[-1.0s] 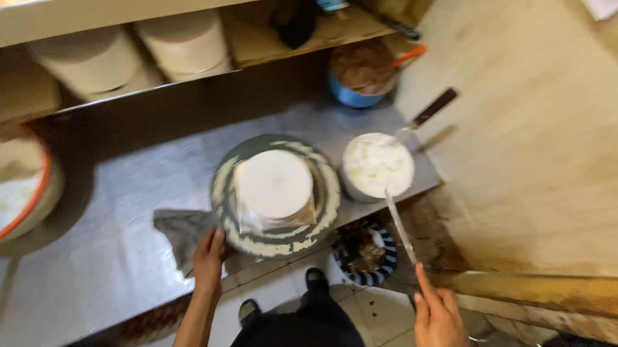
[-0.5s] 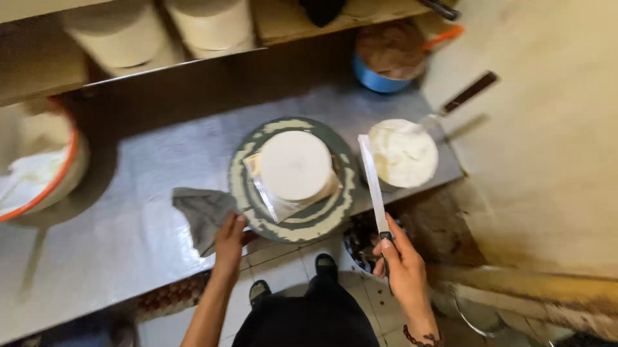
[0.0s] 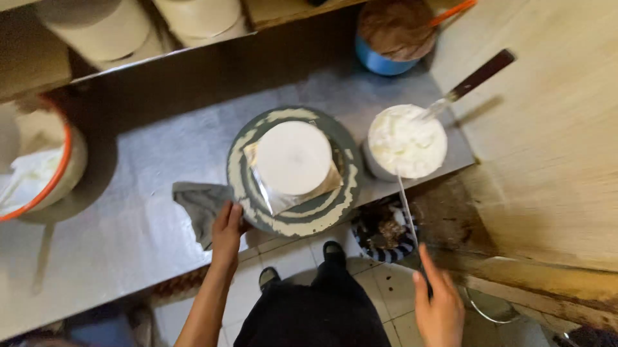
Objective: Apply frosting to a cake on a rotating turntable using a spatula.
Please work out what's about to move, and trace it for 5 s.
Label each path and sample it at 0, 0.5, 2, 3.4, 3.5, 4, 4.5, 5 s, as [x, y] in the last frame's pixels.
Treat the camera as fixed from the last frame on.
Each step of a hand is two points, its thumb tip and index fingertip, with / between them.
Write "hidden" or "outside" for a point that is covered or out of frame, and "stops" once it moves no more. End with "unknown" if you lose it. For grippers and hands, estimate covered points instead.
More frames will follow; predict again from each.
long metal icing spatula with black handle: [411, 227] [350, 173] [401, 175] [357, 191] [357, 191] [357, 191] hidden hidden
grey cloth: [202, 209] [202, 209] [202, 209] [299, 254] [315, 258] [354, 234] [319, 180] [301, 205]
worn green cake turntable: [295, 173] [295, 173] [288, 165] [288, 165] [288, 165] [288, 165] [284, 167] [283, 168]
white frosted cake on foil board: [294, 159] [293, 160] [285, 152] [285, 152] [285, 152] [285, 152] [281, 152] [281, 155]
left hand: [237, 209]/[233, 202] [256, 225]/[262, 217] [217, 237]/[217, 229] [280, 263]/[290, 254] [297, 257]/[308, 240] [251, 227]/[238, 217] [261, 216]/[233, 211] [289, 218]/[271, 221]
right hand: [417, 279]/[421, 250] [371, 227]/[362, 196] [400, 222]/[406, 195] [354, 257]/[347, 241] [343, 270]/[331, 243] [356, 218]/[343, 216] [324, 182]/[323, 177] [305, 211]/[297, 194]

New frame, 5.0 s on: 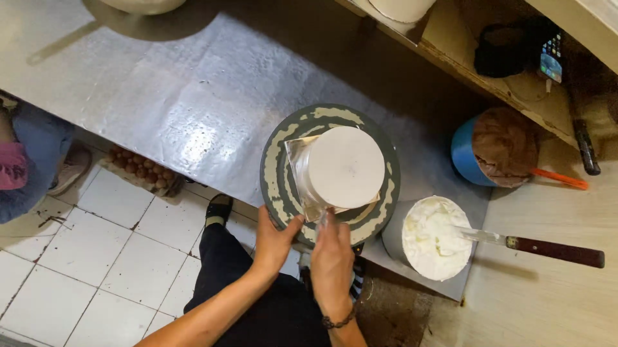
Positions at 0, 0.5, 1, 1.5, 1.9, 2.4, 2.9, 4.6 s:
grey cloth: [323, 222] [319, 223] [315, 224] [317, 221] [319, 219] [321, 216] hidden [228, 224]
left hand: [300, 220]/[282, 207] [279, 187]/[275, 178] [303, 236]/[304, 237] [290, 215]/[289, 215] [266, 181]/[278, 184] [297, 218]/[296, 217] [285, 224]/[290, 218] [218, 192]/[240, 199]
right hand: [319, 228]/[327, 209] [336, 228]/[346, 207] [314, 250]/[322, 209] [314, 241]/[323, 211] [344, 234]/[350, 216] [317, 232]/[328, 205] [319, 231]/[327, 210] [272, 284]/[254, 281]

